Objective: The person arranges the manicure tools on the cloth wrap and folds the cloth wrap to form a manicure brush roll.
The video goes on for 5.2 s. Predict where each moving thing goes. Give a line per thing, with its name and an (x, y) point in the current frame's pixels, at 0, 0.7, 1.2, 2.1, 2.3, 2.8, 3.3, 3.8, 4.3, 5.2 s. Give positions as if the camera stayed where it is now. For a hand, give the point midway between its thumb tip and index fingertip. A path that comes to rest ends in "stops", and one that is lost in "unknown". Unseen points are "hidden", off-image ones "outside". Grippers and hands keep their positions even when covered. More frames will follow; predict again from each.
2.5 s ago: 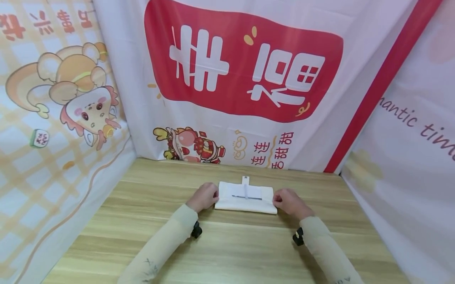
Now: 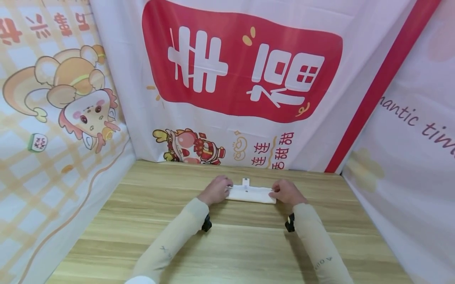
left hand: (228, 189) (236, 193) stops
right hand: (268, 193) (254, 184) (246, 181) (245, 183) (244, 186) (244, 189) (245, 190) (242, 193) stops

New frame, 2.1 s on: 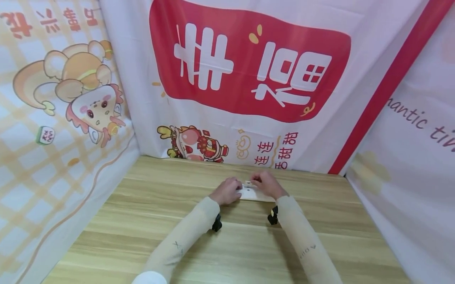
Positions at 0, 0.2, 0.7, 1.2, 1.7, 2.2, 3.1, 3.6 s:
right hand: (247, 182) (247, 184) (247, 187) (247, 189) (245, 192) stops

